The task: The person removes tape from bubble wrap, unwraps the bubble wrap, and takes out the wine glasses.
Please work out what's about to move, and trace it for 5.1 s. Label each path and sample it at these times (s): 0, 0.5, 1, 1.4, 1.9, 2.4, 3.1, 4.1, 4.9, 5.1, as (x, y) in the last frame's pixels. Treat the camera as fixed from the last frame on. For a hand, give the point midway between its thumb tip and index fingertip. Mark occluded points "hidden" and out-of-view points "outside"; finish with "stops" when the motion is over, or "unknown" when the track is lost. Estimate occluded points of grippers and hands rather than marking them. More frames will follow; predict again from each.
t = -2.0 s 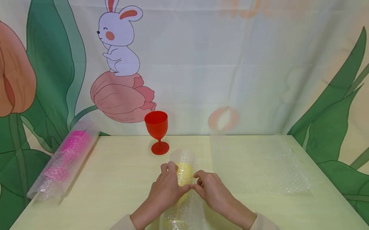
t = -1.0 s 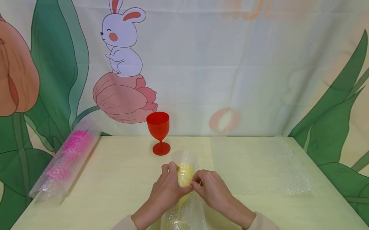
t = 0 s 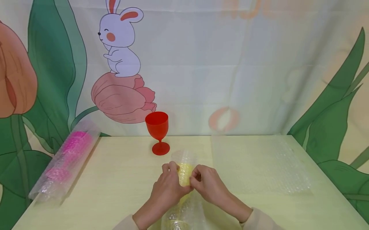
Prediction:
yellow plastic wine glass: (183, 186) (183, 186) (181, 185) (178, 185) (176, 185) (172, 185) (166, 185) (159, 185) (156, 185) (155, 185)
clear bubble wrap sheet: (184, 194) (185, 193) (184, 193) (182, 193) (181, 194) (181, 193) (178, 194) (175, 194) stops
left hand: (182, 172) (181, 171) (179, 170) (181, 168) (181, 173) (180, 175) (171, 173) (166, 172) (158, 171) (155, 170)
right hand: (188, 172) (195, 168) (196, 170) (194, 175) (193, 183) (194, 183) (195, 185) stops

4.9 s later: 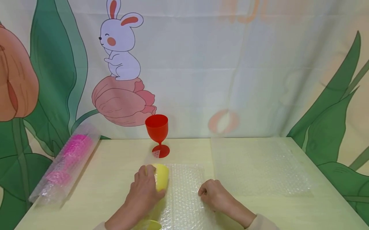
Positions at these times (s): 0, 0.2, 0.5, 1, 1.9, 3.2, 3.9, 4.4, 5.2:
yellow plastic wine glass: (156, 187) (155, 187) (154, 187) (150, 187) (144, 187) (131, 187) (126, 187) (122, 188) (117, 189)
clear bubble wrap sheet: (173, 196) (172, 196) (172, 196) (170, 197) (168, 197) (164, 197) (162, 197) (161, 198) (159, 198)
left hand: (158, 174) (155, 173) (153, 173) (150, 170) (146, 174) (132, 173) (128, 171) (125, 173) (117, 172)

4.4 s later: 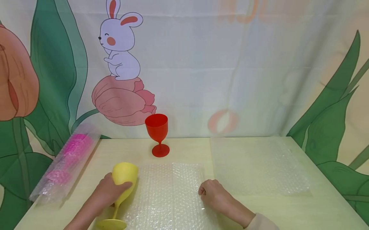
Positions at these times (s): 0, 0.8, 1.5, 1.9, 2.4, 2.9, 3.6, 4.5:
yellow plastic wine glass: (122, 187) (116, 188) (115, 189) (116, 192) (115, 191) (114, 189) (109, 186) (122, 174)
left hand: (125, 173) (117, 171) (118, 176) (120, 179) (117, 178) (118, 176) (114, 174) (126, 166)

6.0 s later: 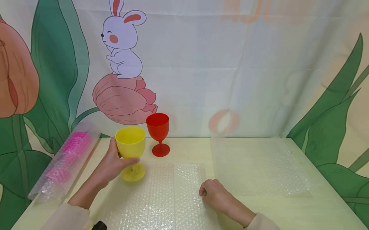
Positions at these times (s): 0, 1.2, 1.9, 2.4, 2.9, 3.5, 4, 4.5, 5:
yellow plastic wine glass: (131, 150) (133, 136) (132, 132) (135, 133) (132, 134) stops
left hand: (134, 144) (134, 131) (133, 129) (136, 128) (133, 130) (132, 131) (129, 135) (126, 145) (120, 156)

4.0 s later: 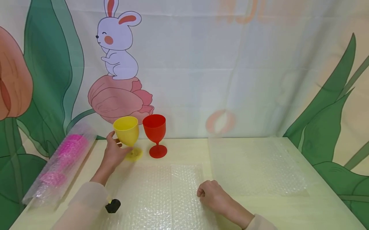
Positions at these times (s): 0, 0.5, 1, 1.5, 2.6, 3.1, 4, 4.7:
clear bubble wrap sheet: (156, 198) (157, 198) (160, 197) (172, 195) (218, 188) (240, 180) (261, 165) (267, 164)
left hand: (125, 137) (123, 147) (117, 158) (108, 165) (82, 160) (70, 157) (65, 162) (66, 161)
right hand: (195, 189) (196, 188) (196, 182) (202, 174) (239, 155) (257, 149) (277, 144) (280, 145)

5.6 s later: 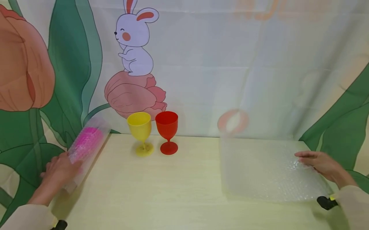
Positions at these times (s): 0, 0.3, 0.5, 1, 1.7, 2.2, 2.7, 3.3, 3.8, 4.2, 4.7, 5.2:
pink wine glass in bubble wrap: (78, 156) (79, 156) (79, 155) (81, 157) (87, 168) (92, 177) (96, 180) (107, 185) (120, 191) (129, 193) (145, 195) (157, 194)
left hand: (81, 153) (81, 152) (82, 152) (84, 153) (92, 166) (97, 175) (101, 178) (112, 177) (124, 187) (133, 193) (148, 195) (159, 195)
right hand: (279, 153) (280, 153) (282, 154) (278, 160) (276, 159) (276, 158) (274, 156) (264, 157) (246, 166) (236, 172) (218, 179) (206, 188)

